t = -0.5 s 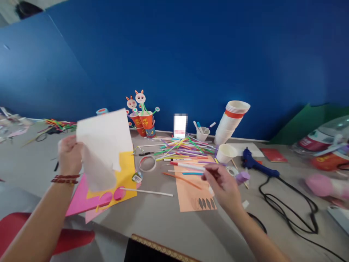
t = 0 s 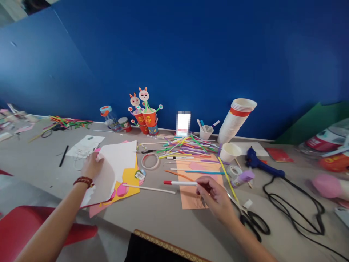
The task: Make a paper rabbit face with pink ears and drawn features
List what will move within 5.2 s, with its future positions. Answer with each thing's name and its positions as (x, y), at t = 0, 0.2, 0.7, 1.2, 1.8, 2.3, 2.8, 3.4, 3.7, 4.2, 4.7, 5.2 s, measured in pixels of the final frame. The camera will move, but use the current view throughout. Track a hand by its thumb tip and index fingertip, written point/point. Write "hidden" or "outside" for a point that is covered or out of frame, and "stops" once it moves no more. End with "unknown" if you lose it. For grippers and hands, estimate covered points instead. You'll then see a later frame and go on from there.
white paper sheet: (114, 160) (117, 167) (114, 170) stops
white marker with red end: (184, 183) (185, 182) (201, 173) (195, 193) outside (221, 205) (217, 203) (216, 204) (216, 204) (216, 204) (216, 206) (220, 204)
red marker cap: (167, 183) (168, 181) (183, 169) hidden hidden hidden hidden hidden hidden hidden hidden hidden
white straw: (149, 188) (149, 188) (147, 183) (141, 169) stops
right hand: (198, 185)/(196, 185) (201, 185)/(198, 184) (221, 179)/(219, 176) (215, 194)/(212, 193) (224, 251)/outside (207, 201)/(209, 204) (204, 197)/(208, 204) (205, 199)/(206, 205) (205, 198)/(206, 204) (204, 199)/(206, 205) (205, 202)/(209, 208) (207, 199)/(211, 206)

